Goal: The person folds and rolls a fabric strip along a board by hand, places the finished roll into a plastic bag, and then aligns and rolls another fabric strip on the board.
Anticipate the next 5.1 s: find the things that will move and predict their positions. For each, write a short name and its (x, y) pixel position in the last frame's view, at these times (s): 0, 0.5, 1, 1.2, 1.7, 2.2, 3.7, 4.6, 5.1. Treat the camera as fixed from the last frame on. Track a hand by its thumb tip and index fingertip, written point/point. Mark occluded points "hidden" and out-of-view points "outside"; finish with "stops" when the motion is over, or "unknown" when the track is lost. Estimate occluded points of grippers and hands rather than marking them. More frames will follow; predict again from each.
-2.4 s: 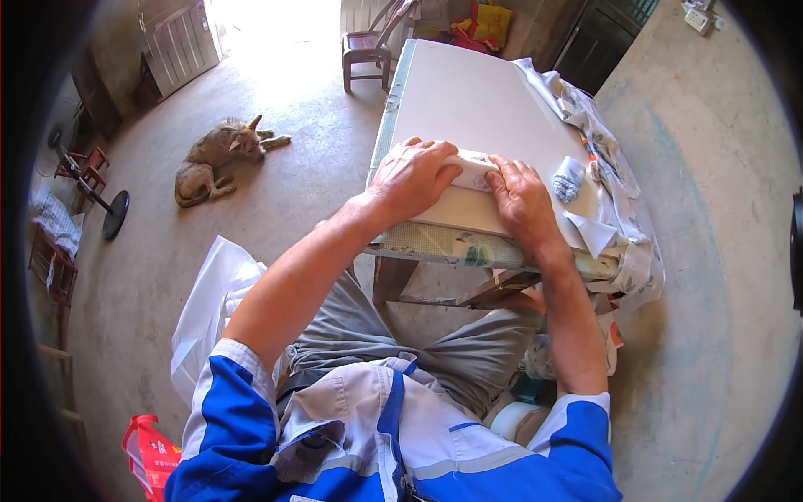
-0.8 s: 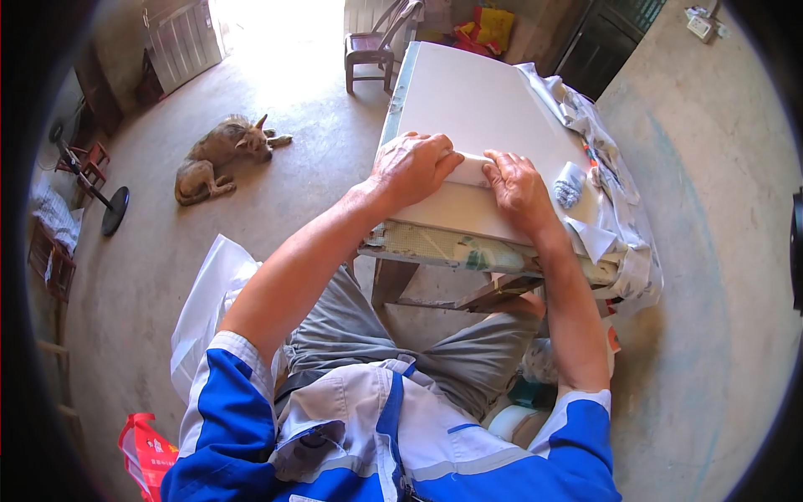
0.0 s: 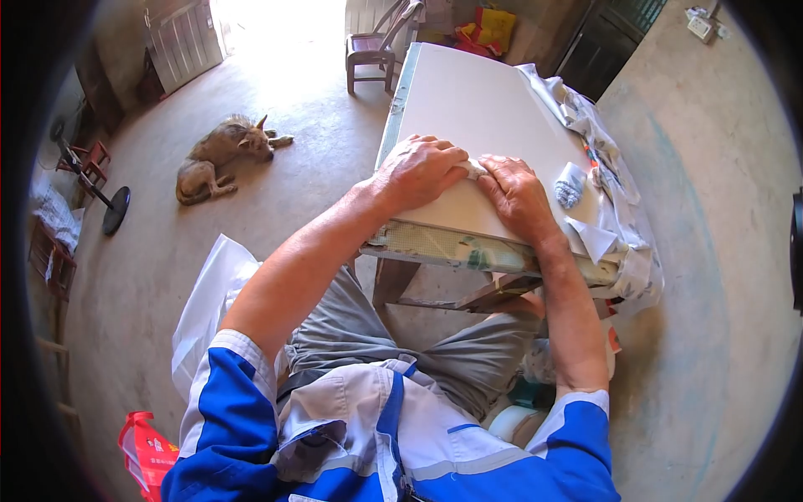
rolled white fabric strip: (473, 168) (470, 181) (425, 248) (396, 287) (380, 324) (338, 333) hidden hidden hidden
left hand: (462, 173)/(462, 160) (454, 177)/(455, 166) (404, 250)/(407, 237) (397, 304)/(397, 290) (371, 331)/(377, 336) (339, 354)/(343, 336) (246, 335)/(242, 330) (243, 355)/(242, 352) (233, 332)/(235, 332)
right hand: (481, 180)/(483, 160) (486, 184)/(488, 172) (450, 242)/(450, 226) (403, 289)/(402, 270) (398, 308)/(401, 303) (334, 337)/(338, 328) (368, 344)/(370, 344) (372, 344)/(372, 342) (525, 353)/(528, 343)

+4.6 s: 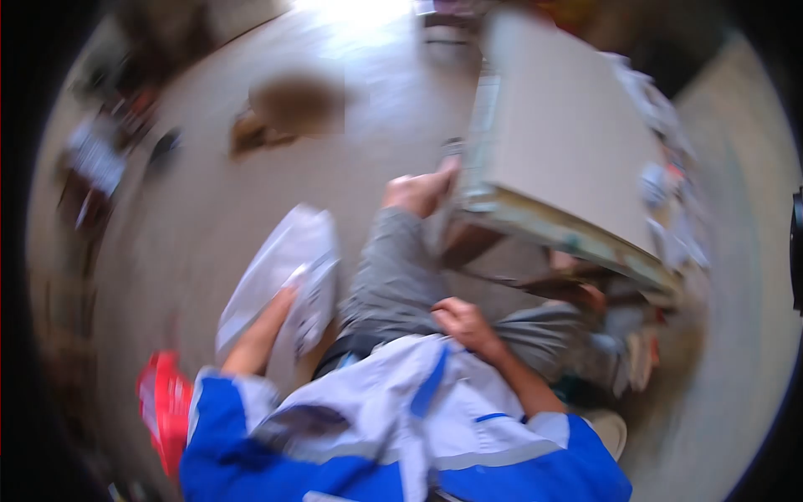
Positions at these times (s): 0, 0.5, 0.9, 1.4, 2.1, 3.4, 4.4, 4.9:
white floral fabric strip: hidden hidden hidden hidden (705, 202) (698, 93) (616, 106) (615, 105)
left hand: (288, 306)/(288, 303) (284, 283)/(285, 283) (387, 325)/(391, 314) (421, 328)/(428, 320) (548, 270)/(569, 265) (604, 179)/(605, 176) (592, 125)/(596, 124) (589, 128)/(593, 125)
right hand: (437, 313)/(435, 311) (625, 352)/(632, 342) unknown

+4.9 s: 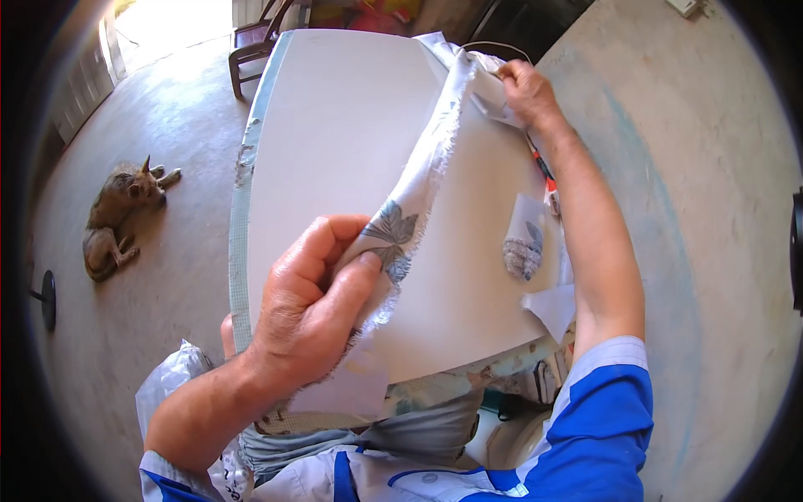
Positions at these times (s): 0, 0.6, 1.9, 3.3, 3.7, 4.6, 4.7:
white floral fabric strip: (439, 132) (437, 127) (519, 187) (565, 180) (563, 174) (560, 159) (560, 159)
long white floral fabric strip with frayed edge: hidden hidden hidden (507, 107) (541, 134) (381, 198) (384, 212)
left hand: (372, 260)/(383, 234) (370, 253)/(380, 226) (429, 359)/(454, 318) (423, 366)/(447, 332) (427, 335)/(435, 281) (360, 248)/(377, 226) (367, 295)/(387, 264)
right hand: (494, 80)/(500, 69) (479, 89)/(490, 83) (528, 114)/(518, 116) (563, 151)/(568, 145) (532, 97)/(525, 92) (441, 391)/(455, 326) (433, 402)/(442, 321)

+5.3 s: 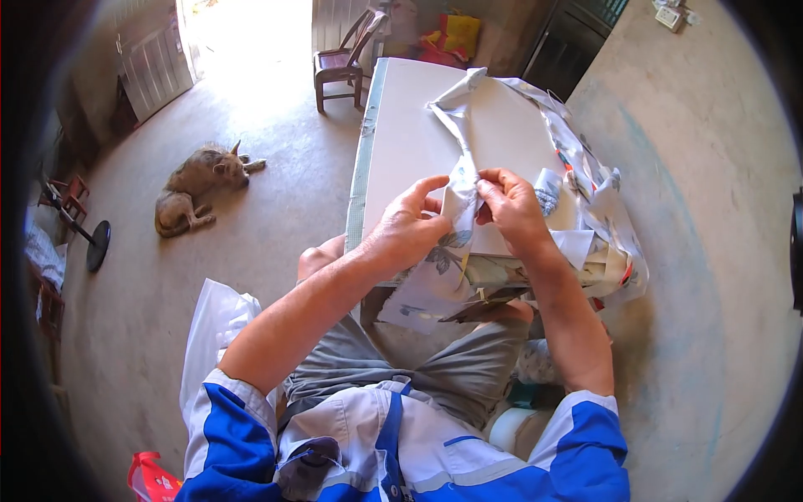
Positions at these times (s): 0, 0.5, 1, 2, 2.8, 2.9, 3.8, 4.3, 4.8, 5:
long white floral fabric strip with frayed edge: (464, 169) (462, 166) (436, 171) (458, 186) (460, 200) (490, 206) (431, 191) (439, 190) (400, 198) (397, 201)
left hand: (455, 224)/(448, 186) (464, 225)/(457, 196) (420, 205)/(444, 212) (435, 293)/(448, 291) (464, 304)/(480, 330) (474, 311)/(486, 336) (430, 319)/(429, 316) (426, 320)/(436, 305) (401, 322)/(420, 315) (376, 305)/(411, 304)
right hand: (476, 185)/(470, 180) (486, 175)/(476, 156) (485, 181)/(477, 173) (441, 111)/(438, 109) (458, 185)/(462, 169) (475, 166)/(476, 140) (442, 229)/(461, 218) (443, 220)/(451, 200) (357, 315)/(358, 252) (362, 360)/(354, 285)

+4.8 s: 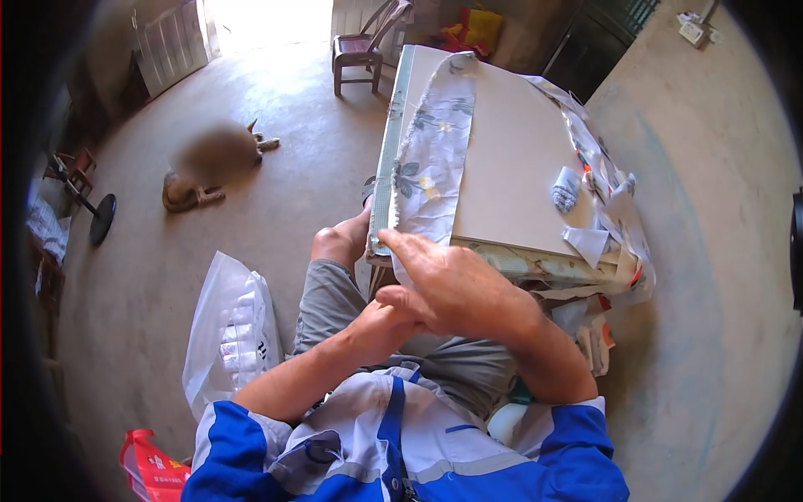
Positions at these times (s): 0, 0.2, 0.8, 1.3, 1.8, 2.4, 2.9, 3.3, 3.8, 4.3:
long white floral fabric strip with frayed edge: (430, 182) (426, 184) (425, 186) (456, 202) (483, 203) (479, 199) (480, 199) (482, 210) (461, 223) (444, 198)
left hand: (425, 305)/(443, 299) (401, 286)/(435, 288) (398, 296)/(406, 301) (454, 353)/(451, 343) outside outside outside (414, 306)/(426, 302) (456, 313)/(487, 304) (425, 304)/(419, 285)
right hand: (385, 295)/(389, 231) (388, 340)/(384, 264) (438, 278)/(439, 277) (454, 293)/(445, 273) (490, 292)/(484, 276) (458, 326)/(458, 301) (450, 334)/(450, 312) (499, 325)/(484, 320) (438, 383)/(402, 406) (510, 216)/(511, 206)

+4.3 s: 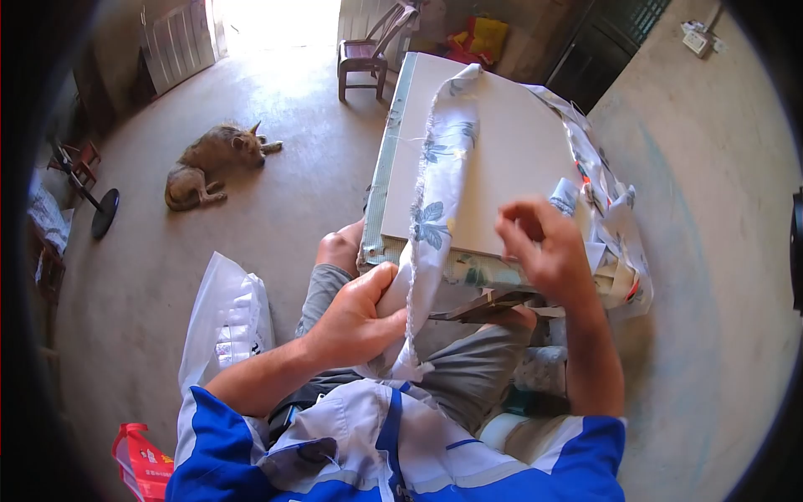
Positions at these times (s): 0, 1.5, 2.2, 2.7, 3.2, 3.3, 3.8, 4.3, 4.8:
long white floral fabric strip with frayed edge: (437, 207) (431, 137) (470, 122) (462, 130) (461, 141) (461, 143) (476, 138) (473, 142) (477, 144)
left hand: (414, 313)/(409, 293) (416, 181)/(414, 188) (453, 106)/(462, 109) (452, 162)/(453, 169) (449, 183)/(445, 181) (452, 183)/(447, 179) (449, 176)/(435, 129) (455, 212)/(457, 204) (454, 207)/(453, 202)
right hand: (501, 227)/(504, 216) (495, 108)/(499, 103) (488, 244)/(480, 225) (485, 290)/(475, 268) (487, 251)/(512, 209) (468, 254)/(493, 203) (493, 207)/(488, 187) (487, 215)/(486, 203) (497, 222)/(498, 215)

